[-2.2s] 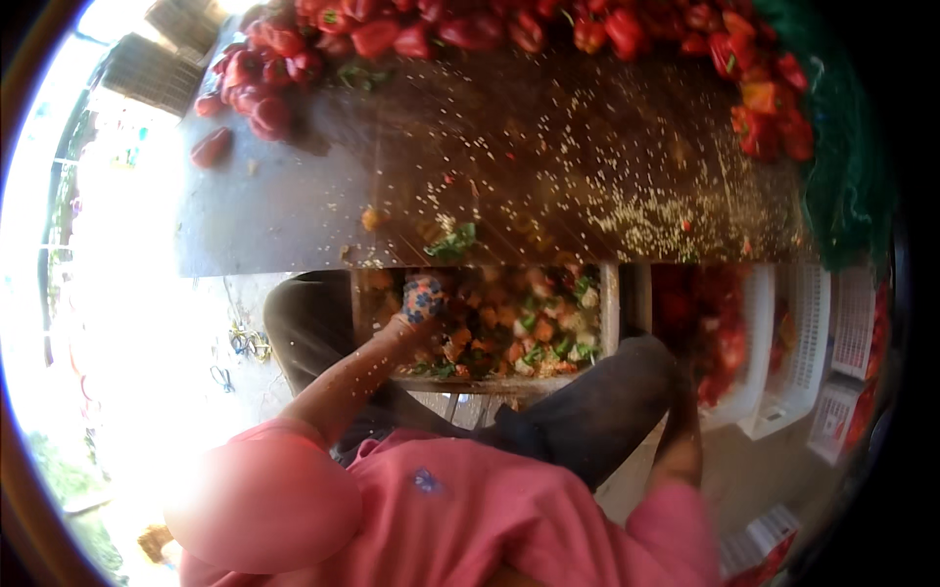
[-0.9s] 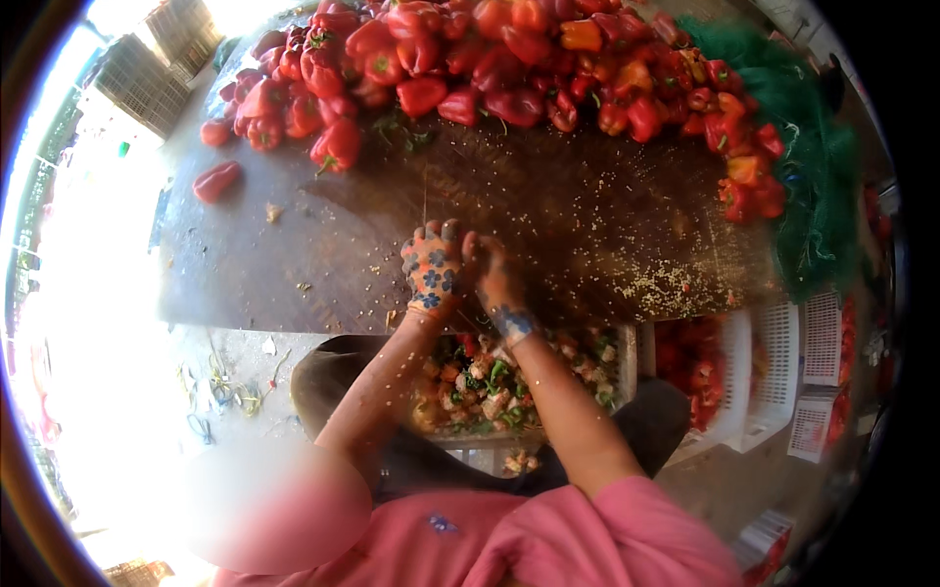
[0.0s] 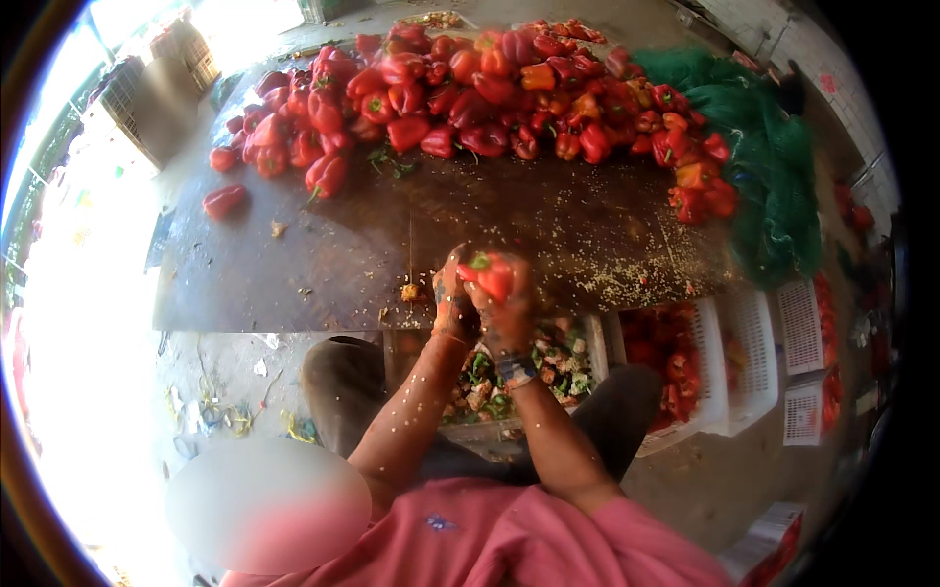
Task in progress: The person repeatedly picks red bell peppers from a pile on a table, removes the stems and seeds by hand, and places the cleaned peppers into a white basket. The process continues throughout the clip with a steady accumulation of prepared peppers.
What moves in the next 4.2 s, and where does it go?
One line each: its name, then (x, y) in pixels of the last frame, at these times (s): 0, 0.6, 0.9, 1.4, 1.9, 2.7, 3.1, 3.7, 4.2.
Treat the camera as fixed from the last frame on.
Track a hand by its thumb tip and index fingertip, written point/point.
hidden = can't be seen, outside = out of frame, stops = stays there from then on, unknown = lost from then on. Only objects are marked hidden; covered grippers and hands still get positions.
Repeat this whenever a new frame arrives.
red bell pepper: (489, 274) (540, 337) (568, 312) (581, 360) (595, 313) hidden hidden hidden hidden
red bell pepper: (325, 175) (325, 175) (325, 175) (325, 175) (325, 175) (337, 164) (429, 251) (438, 230) (546, 291)
left hand: (461, 251)/(476, 248) (537, 312)/(563, 286) (504, 285)/(497, 274) (538, 340)/(550, 322) (587, 323)/(586, 302) (349, 173)/(340, 160) (426, 241)/(406, 240) (461, 213)/(443, 233) (542, 294)/(530, 266)
right hand: (469, 283)/(496, 256) (564, 305)/(554, 283) (566, 301)/(581, 285) (479, 380)/(499, 342) (617, 319)/(626, 305) (697, 368)/(707, 358) (430, 281)/(444, 265) (467, 290)/(468, 294) (531, 297)/(528, 285)

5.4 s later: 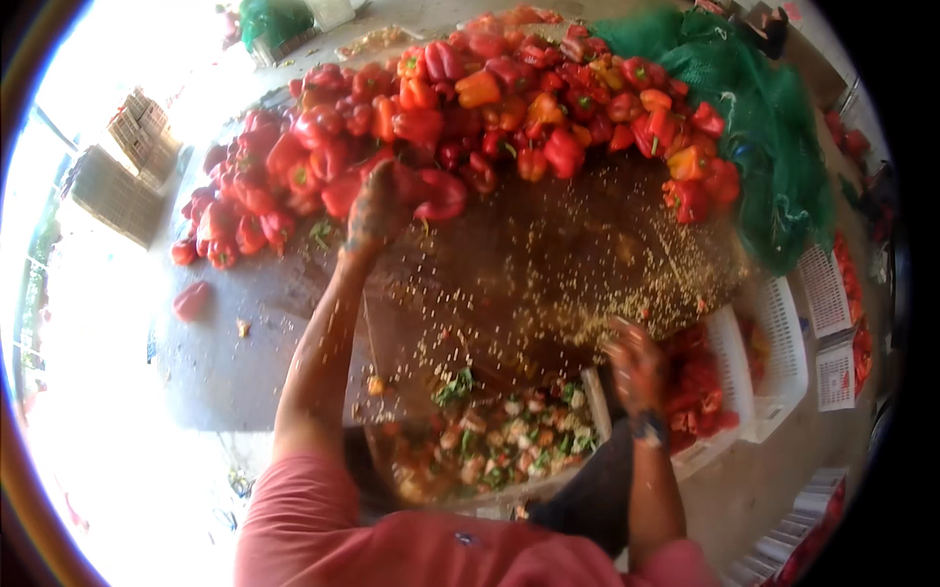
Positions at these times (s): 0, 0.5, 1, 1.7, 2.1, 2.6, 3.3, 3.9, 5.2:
dark red bell pepper: (391, 166) (452, 366) (451, 317) (516, 321) (585, 392) (679, 387) hidden hidden hidden
small red bell pepper: (564, 153) (564, 153) (564, 153) (564, 153) (564, 153) (564, 153) (505, 339) (526, 320) (687, 386)
left hand: (418, 198)/(396, 165) (458, 355)/(446, 331) (458, 278)/(460, 291) (491, 281)/(516, 286) (583, 376)/(579, 372) (630, 335)/(633, 299) (495, 331)/(512, 305) (533, 294)/(521, 305) (645, 320)/(649, 317)
right hand: (616, 346)/(618, 325) (461, 363)/(461, 331) (466, 340)/(471, 325) (632, 418)/(647, 391) (586, 386)/(577, 371) (505, 419)/(510, 396) (530, 384)/(543, 365) (541, 363)/(545, 352) (670, 404)/(675, 384)

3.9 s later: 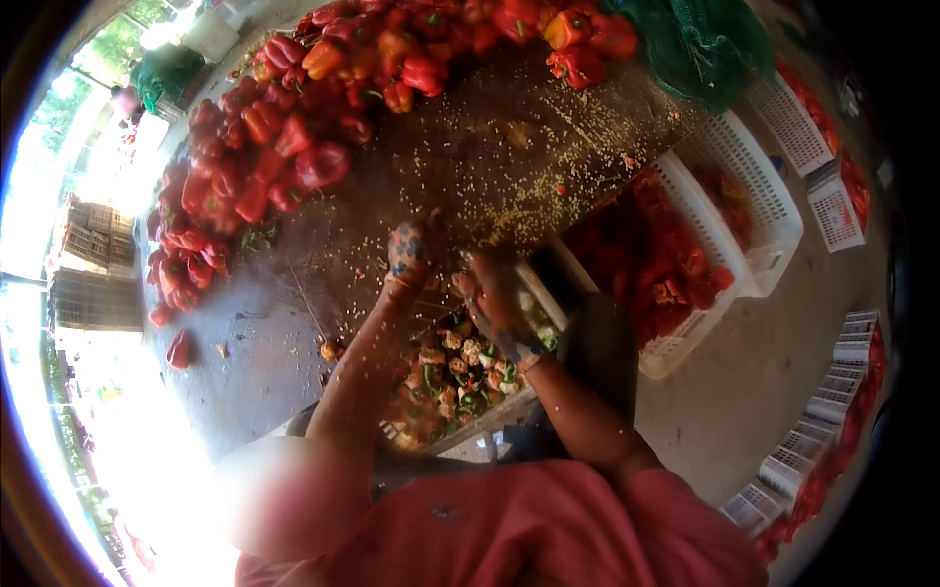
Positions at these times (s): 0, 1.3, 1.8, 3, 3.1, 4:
small red bell pepper: (432, 242) (611, 248) hidden hidden hidden hidden
large dark red bell pepper: (322, 164) (322, 164) (330, 151) (390, 275) (390, 278) (420, 307)
left hand: (434, 215)/(432, 231) (513, 193)/(527, 189) (352, 156)/(340, 132) (386, 213)/(388, 236) (389, 210)/(392, 233) (376, 257)/(373, 255)
right hand: (462, 277)/(466, 266) (611, 275)/(614, 253) (623, 255)/(629, 234) (427, 272)/(437, 279) (432, 263)/(441, 270) (439, 301)/(446, 284)

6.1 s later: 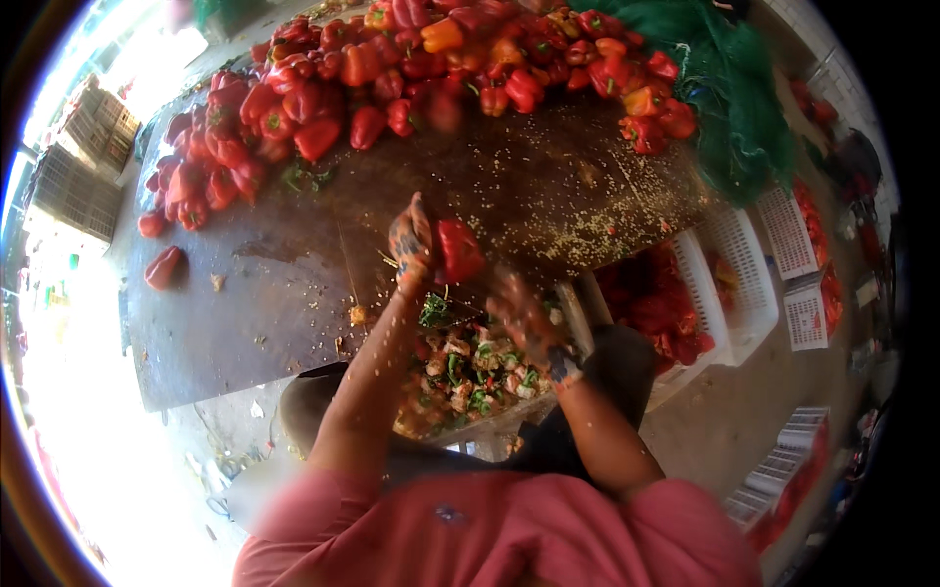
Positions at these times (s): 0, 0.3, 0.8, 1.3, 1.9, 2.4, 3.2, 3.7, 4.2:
red bell pepper: (457, 249) (495, 279) (681, 300) hidden hidden hidden hidden hidden hidden
bright red bell pepper: (524, 91) (524, 91) (524, 91) (529, 96) (447, 270) (543, 318) (586, 326) (531, 279) hidden
left hand: (425, 200)/(425, 208) (501, 281)/(485, 259) (506, 182)/(510, 186) (525, 112)/(526, 79) (432, 267)/(425, 254) (507, 286)/(516, 275) (580, 308)/(577, 296) (531, 260)/(522, 244) (642, 155)/(644, 130)
right hand: (505, 285)/(489, 283) (499, 292)/(494, 270) (680, 302)/(695, 281) (664, 311)/(671, 298) (453, 294)/(463, 245) (586, 270)/(570, 271) (569, 329)/(593, 285) (507, 307)/(507, 288) (571, 263)/(582, 242)

